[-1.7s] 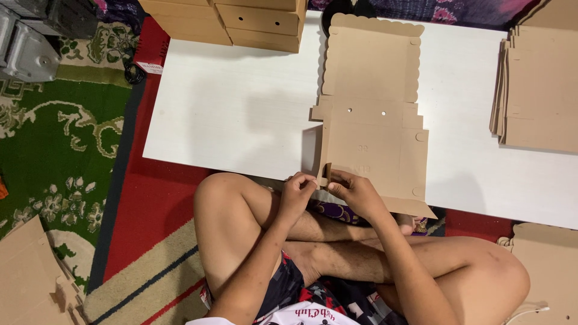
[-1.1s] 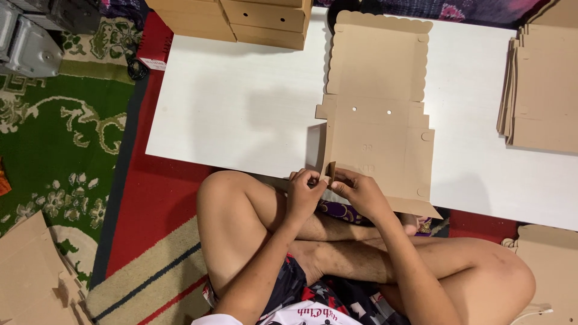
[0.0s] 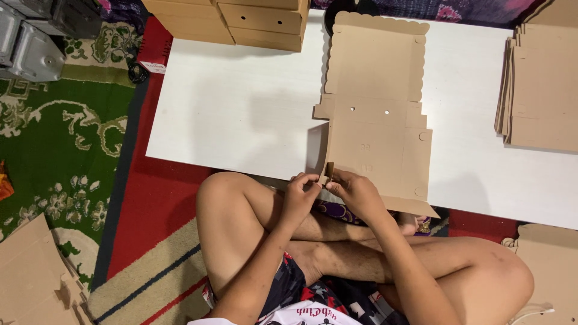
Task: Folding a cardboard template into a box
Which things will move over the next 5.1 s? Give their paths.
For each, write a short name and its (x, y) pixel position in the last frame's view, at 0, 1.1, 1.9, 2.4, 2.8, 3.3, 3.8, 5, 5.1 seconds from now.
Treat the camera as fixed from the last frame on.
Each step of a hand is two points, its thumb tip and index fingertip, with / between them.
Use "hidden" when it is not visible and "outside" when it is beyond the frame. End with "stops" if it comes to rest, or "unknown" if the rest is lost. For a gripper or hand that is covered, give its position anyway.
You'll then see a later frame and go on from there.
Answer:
left hand: (319, 185)/(320, 179) (319, 183)/(321, 179) (324, 184)/(323, 181) (324, 183)/(321, 185) (326, 184)/(323, 184) (320, 200)/(316, 191) (316, 191)/(313, 184) stops
right hand: (325, 183)/(330, 170) (325, 181)/(330, 169) (334, 180)/(329, 165) (333, 181)/(327, 165) (329, 180)/(325, 166) (327, 201)/(327, 176) (324, 195)/(326, 171) (318, 190)/(322, 169) (320, 189)/(322, 170)

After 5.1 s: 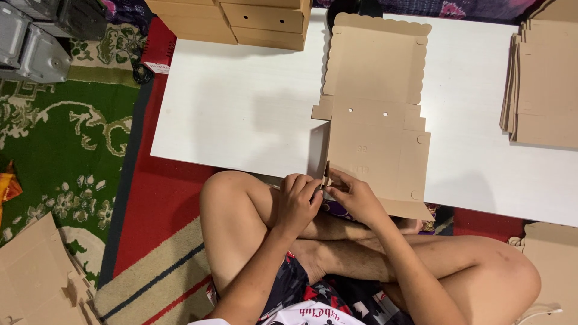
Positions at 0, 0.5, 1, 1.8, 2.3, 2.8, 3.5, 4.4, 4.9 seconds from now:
left hand: (320, 190)/(320, 184) (320, 191)/(320, 185) (325, 189)/(323, 184) (326, 175)/(322, 176) (320, 174)/(317, 175) (319, 177)/(322, 160) (315, 176)/(321, 157) (316, 176)/(321, 153) (328, 196)/(319, 180)
right hand: (324, 188)/(326, 170) (326, 189)/(327, 170) (328, 186)/(333, 164) (371, 212)/(364, 186) (368, 203)/(365, 182) (363, 205)/(363, 185) (362, 202)/(362, 182) (360, 201)/(359, 177) (406, 199)/(407, 170)

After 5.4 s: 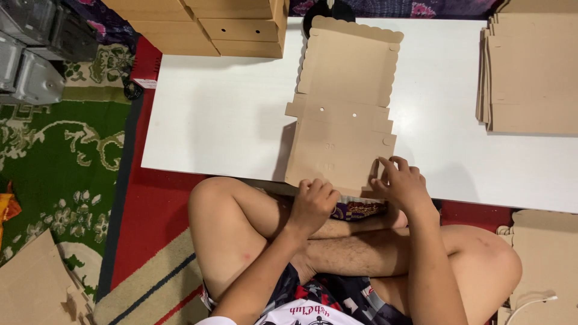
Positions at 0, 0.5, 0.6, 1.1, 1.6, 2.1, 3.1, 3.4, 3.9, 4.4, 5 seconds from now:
scalloped cardboard box template: (341, 116) (339, 115) (337, 115) (330, 111) (327, 111) (323, 113) (319, 112) stops
left hand: (336, 194)/(331, 199) (360, 195)/(348, 199) (353, 193)/(345, 194) (354, 198)/(353, 183) (346, 188)/(350, 172) (346, 189)/(345, 174) (334, 192)/(333, 186) (335, 191)/(335, 186) (336, 191)/(336, 182) stops
right hand: (375, 182)/(382, 160) (381, 181)/(377, 159) (378, 182)/(377, 160) (367, 183)/(374, 150) (364, 177)/(375, 146) (365, 172)/(383, 146) (349, 186)/(356, 164) (347, 185)/(353, 166) (344, 185)/(350, 167) (346, 186)/(351, 164) (344, 184)/(348, 162)

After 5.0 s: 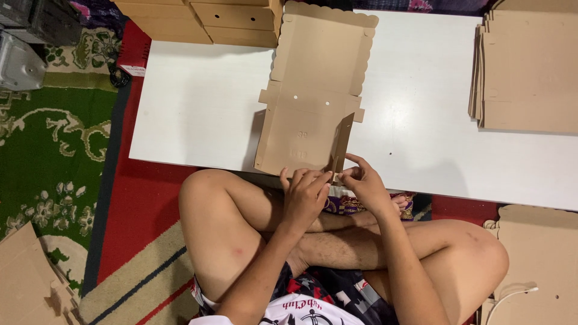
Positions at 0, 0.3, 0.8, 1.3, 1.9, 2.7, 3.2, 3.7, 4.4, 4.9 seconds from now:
scalloped cardboard box template: (312, 104) (314, 102) (321, 110) (323, 112) stops
left hand: (329, 184)/(330, 173) (293, 174)/(288, 169) (277, 174)/(277, 166) (278, 176)/(278, 168) (280, 175)/(278, 168) (278, 178)/(270, 185) (278, 178)/(271, 187) (280, 178)/(273, 188) (280, 180)/(274, 187) (279, 166)/(275, 183)
right hand: (339, 177)/(343, 156) (343, 175)/(349, 154) (360, 181)/(364, 161) (354, 180)/(370, 166) (358, 181)/(366, 164) (354, 186)/(364, 176) (351, 188)/(367, 194) (354, 189)/(366, 196) (353, 188)/(363, 193) (353, 183)/(365, 194)

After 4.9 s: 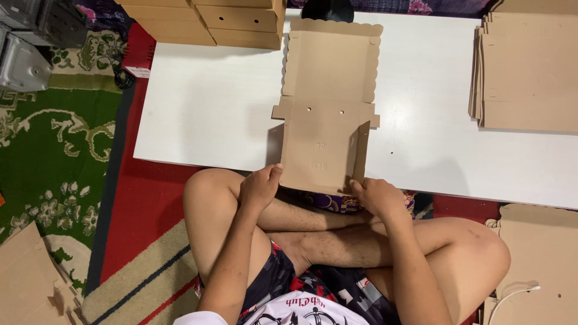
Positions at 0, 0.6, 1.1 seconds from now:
right hand: (354, 182)/(365, 193) (355, 186)/(365, 192) (355, 163)/(365, 182)

